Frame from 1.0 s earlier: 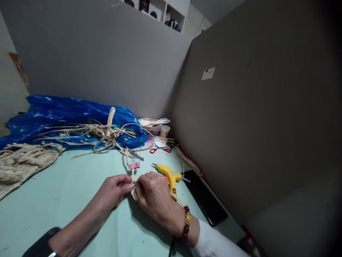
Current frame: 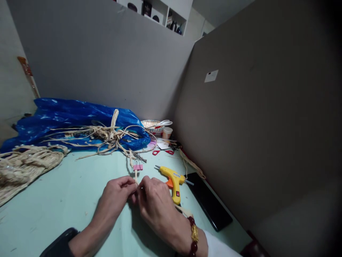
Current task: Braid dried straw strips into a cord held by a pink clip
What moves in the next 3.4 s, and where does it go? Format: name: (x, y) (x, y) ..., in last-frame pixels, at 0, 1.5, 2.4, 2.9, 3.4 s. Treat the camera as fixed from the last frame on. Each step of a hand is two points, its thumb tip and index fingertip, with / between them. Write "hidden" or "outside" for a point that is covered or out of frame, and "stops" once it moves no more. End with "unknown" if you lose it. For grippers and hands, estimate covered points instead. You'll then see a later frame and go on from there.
left hand: (139, 184)/(138, 191) (138, 184)/(134, 178) (142, 198)/(143, 208) (146, 204)/(148, 208) (147, 186)/(144, 192)
right hand: (141, 191)/(141, 192) (136, 189)/(136, 201) (141, 190)/(140, 199) (140, 187)/(140, 195) (141, 184)/(141, 197)

